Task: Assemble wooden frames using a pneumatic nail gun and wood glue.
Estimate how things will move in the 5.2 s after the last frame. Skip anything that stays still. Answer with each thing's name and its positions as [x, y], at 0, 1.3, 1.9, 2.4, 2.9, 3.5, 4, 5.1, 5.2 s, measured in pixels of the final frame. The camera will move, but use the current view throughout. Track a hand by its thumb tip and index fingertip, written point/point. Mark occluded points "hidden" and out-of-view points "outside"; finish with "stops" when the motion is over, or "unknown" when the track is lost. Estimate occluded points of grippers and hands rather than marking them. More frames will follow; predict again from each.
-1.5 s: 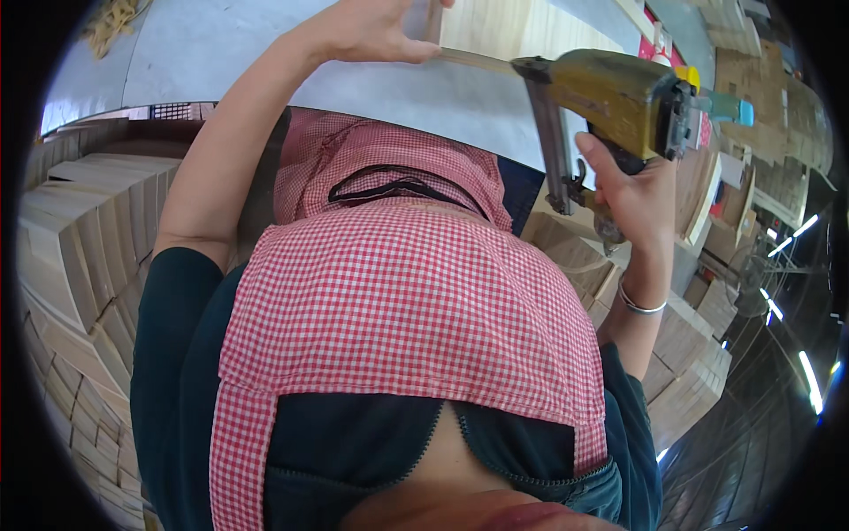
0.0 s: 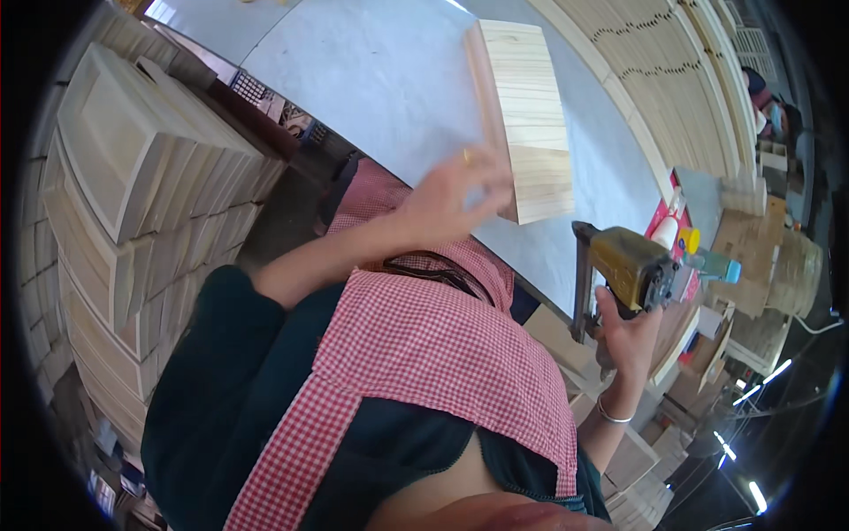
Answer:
yellow pneumatic nail gun: [624, 269] [609, 260] [611, 249] [626, 282] [645, 256] [642, 262] [629, 250] [573, 238] [574, 237]
pale wooden frame assembly: [523, 119] [523, 119] [523, 119] [559, 170] [524, 154] [543, 169] [566, 177] [536, 165] [535, 164]
left hand: [499, 197]/[506, 179] [484, 21]/[475, 17] [480, 25]/[473, 12] [489, 160]/[523, 112] [549, 201]/[552, 155] [519, 198]/[536, 143] [524, 192]/[544, 144] [479, 198]/[490, 101] [478, 194]/[488, 101]
right hand: [599, 295]/[615, 282] [583, 286]/[601, 270] [586, 279]/[598, 274] [605, 299]/[613, 297] [627, 271]/[627, 280] [621, 277]/[625, 279] [607, 267]/[614, 264] [538, 273]/[561, 254] [540, 272]/[562, 255]

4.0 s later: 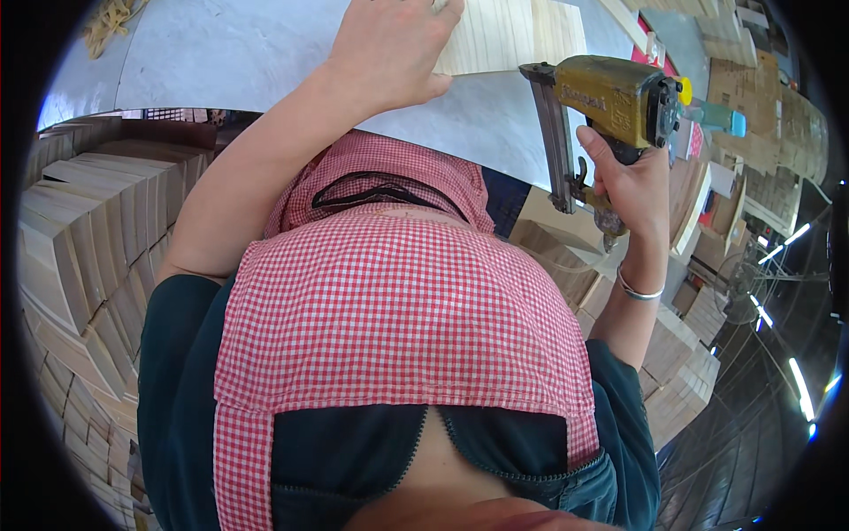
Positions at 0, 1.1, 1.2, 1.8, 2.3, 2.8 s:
yellow pneumatic nail gun: [605, 106] [517, 105] [519, 104] [522, 64] [504, 38] [670, 121]
pale wooden frame assembly: [488, 36] [436, 33] [436, 32] [420, 23] [405, 19] [441, 19]
left hand: [446, 70]/[451, 9] [394, 97]/outside [392, 93]/outside [393, 87]/outside [392, 91]/outside [381, 50]/outside
right hand: [581, 132]/[591, 126] [484, 162]/[512, 129] [487, 160]/[513, 130] [481, 127]/[512, 95] [473, 99]/[507, 77] [641, 132]/[652, 131]

